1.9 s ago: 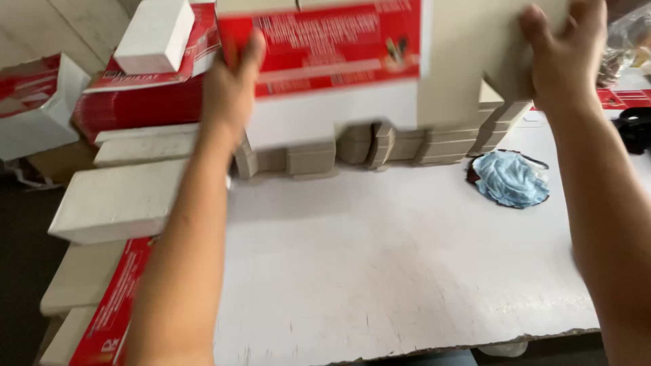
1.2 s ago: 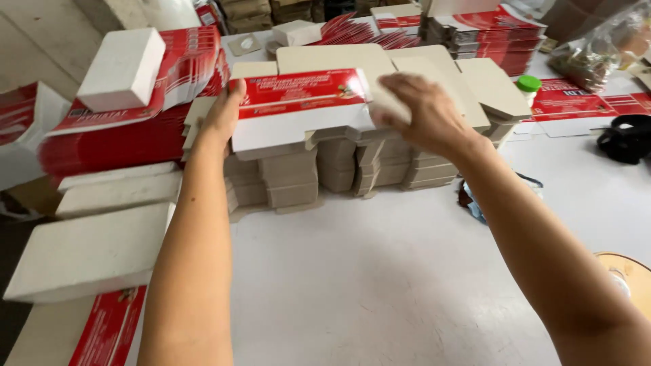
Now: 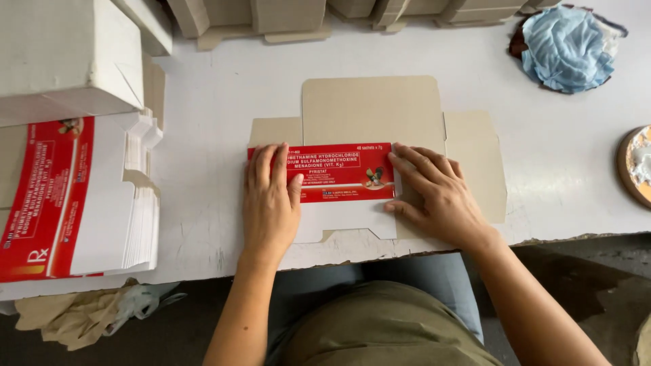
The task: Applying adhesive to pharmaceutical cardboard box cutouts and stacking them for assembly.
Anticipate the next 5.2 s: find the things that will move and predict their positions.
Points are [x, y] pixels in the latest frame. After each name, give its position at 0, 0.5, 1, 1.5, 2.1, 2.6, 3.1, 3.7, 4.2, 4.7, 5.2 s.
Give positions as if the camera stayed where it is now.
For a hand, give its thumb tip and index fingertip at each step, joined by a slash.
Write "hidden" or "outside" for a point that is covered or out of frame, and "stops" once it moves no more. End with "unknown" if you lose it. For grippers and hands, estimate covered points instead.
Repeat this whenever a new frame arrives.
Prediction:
red and white carton blank: [371, 173] [371, 165] [370, 171] [362, 174] [359, 176] [361, 183] stops
light blue cloth pad: [566, 49] [566, 49] [566, 49] [566, 49] [566, 49] [540, 52] [512, 46] [219, 96] stops
round gold lid with glue: [641, 166] [641, 166] [641, 166] [644, 157] [560, 167] stops
left hand: [301, 171]/[284, 144] [307, 181]/[278, 141] [358, 158]/[352, 135] [350, 157]/[339, 152] [349, 159]/[339, 151] [352, 159]/[342, 155] [359, 159]/[348, 149] [357, 161]/[348, 144] [370, 169]/[358, 151] [378, 177]/[360, 157] [378, 172]/[359, 155]
right hand: [386, 204]/[393, 153] [384, 216]/[387, 159] [397, 220]/[415, 151] [635, 155]/outside [565, 94]/[620, 38] [539, 79]/[566, 36] [524, 66]/[557, 20] [314, 122]/[299, 87] [379, 205]/[389, 150] [449, 194]/[481, 166] [526, 204]/[553, 175]

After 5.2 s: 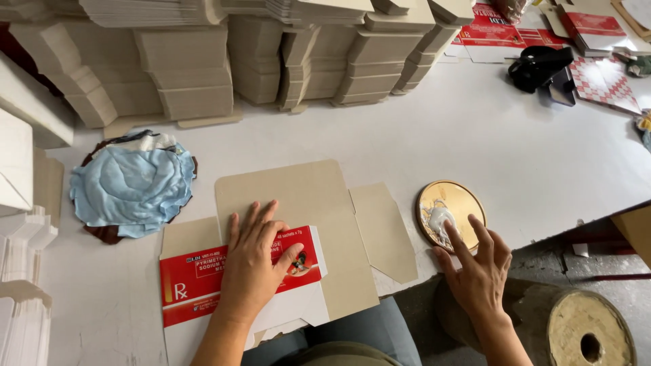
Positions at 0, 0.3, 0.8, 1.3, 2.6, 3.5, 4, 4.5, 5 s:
right hand: [434, 253]/[447, 225] [436, 252]/[450, 225] [438, 253]/[454, 227] [436, 253]/[452, 233] [440, 253]/[464, 241] [328, 243]/[312, 229] [327, 241]/[311, 227] [348, 290]/[323, 274] [354, 293]/[334, 279]

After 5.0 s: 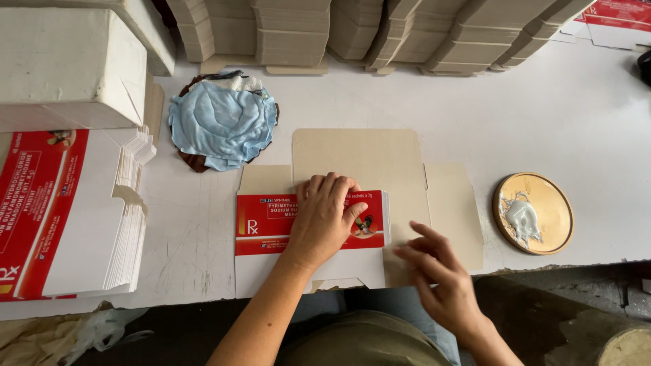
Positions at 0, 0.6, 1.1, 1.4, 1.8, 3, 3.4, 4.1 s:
red and white carton blank: [359, 213] [364, 220] [341, 214] [351, 209] [352, 209] [363, 221] stops
left hand: [367, 206]/[354, 191] [363, 207]/[354, 196] [357, 207]/[352, 185] [309, 208]/[292, 191] [318, 219]/[291, 186] [367, 262]/[364, 242] [307, 241]/[296, 192] [321, 243]/[301, 180]
right hand: [416, 266]/[400, 248] [489, 262]/[514, 243] [397, 212]/[397, 178] [374, 229]/[398, 167] [367, 247]/[391, 169] [393, 214]/[398, 170] [390, 206]/[398, 164] outside

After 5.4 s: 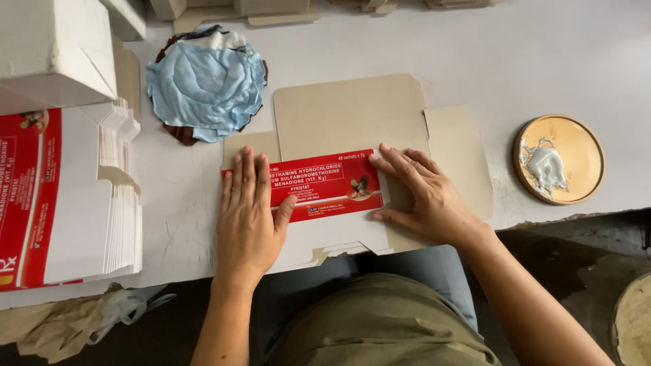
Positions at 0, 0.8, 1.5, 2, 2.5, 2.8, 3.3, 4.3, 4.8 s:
red and white carton blank: [356, 175] [338, 182] stops
left hand: [296, 196]/[259, 156] [345, 168]/[340, 149] [348, 167]/[338, 155] [352, 166]/[339, 157] stops
right hand: [373, 221]/[385, 143] [369, 225]/[388, 154] [512, 203]/[546, 175] [508, 206]/[529, 193] [391, 189]/[379, 166] [385, 179]/[370, 161] [389, 207]/[374, 190] [394, 202]/[374, 184] [392, 194]/[370, 174]

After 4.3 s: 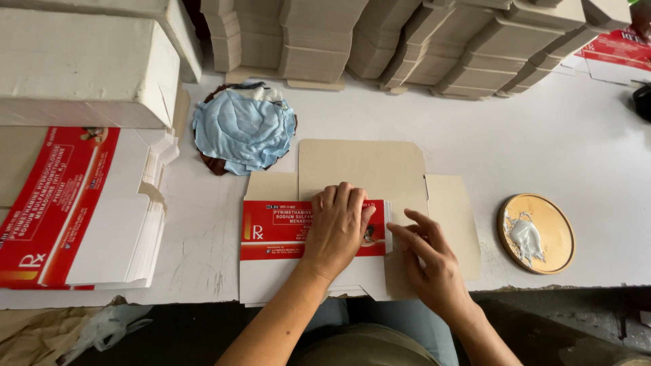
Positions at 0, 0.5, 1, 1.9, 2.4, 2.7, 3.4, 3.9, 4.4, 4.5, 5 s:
red and white carton blank: [363, 223] [363, 223] [363, 223] [364, 228] [349, 226] [349, 223] [346, 222] [347, 229] stops
left hand: [374, 208]/[362, 200] [373, 208]/[360, 199] [373, 208]/[362, 200] [366, 211]/[361, 201] [367, 213]/[362, 205] [367, 209]/[364, 204] [370, 213]/[364, 200] [316, 231]/[301, 194] [390, 245]/[385, 204] [391, 257]/[383, 206] [391, 255]/[380, 205]
right hand: [407, 246]/[392, 227] [406, 238]/[388, 217] [412, 248]/[394, 226] [468, 257]/[494, 223] [424, 249]/[442, 202] [401, 233]/[393, 194] [365, 259]/[390, 192] [389, 233]/[394, 193] [391, 235]/[400, 188] [398, 228]/[405, 178] outside

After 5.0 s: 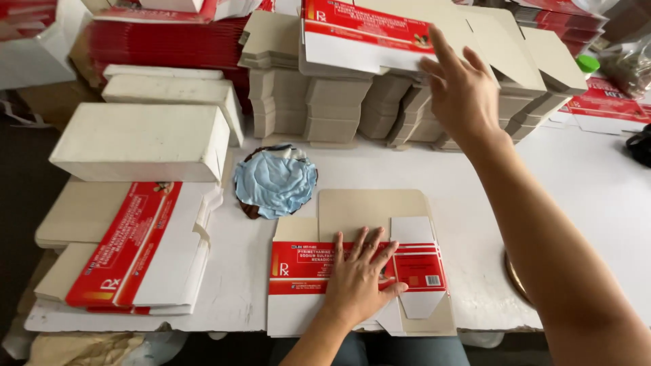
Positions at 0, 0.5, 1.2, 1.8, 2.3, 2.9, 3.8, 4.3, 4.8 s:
red and white carton blank: [417, 41] [379, 263] [385, 256] [386, 255] [381, 256] [381, 262] stops
left hand: [407, 288]/[395, 242] [373, 260]/[359, 226] [289, 242]/[293, 221] [326, 256]/[309, 224] [381, 243]/[374, 233] [381, 245]/[371, 243] [387, 256]/[376, 243] stops
right hand: [433, 75]/[434, 24] [407, 341]/[414, 290] [395, 288]/[413, 228] [396, 289]/[413, 229] [417, 284]/[441, 238] [533, 304]/[550, 284] [415, 267]/[403, 247] [412, 270]/[399, 248] [415, 279]/[400, 256]

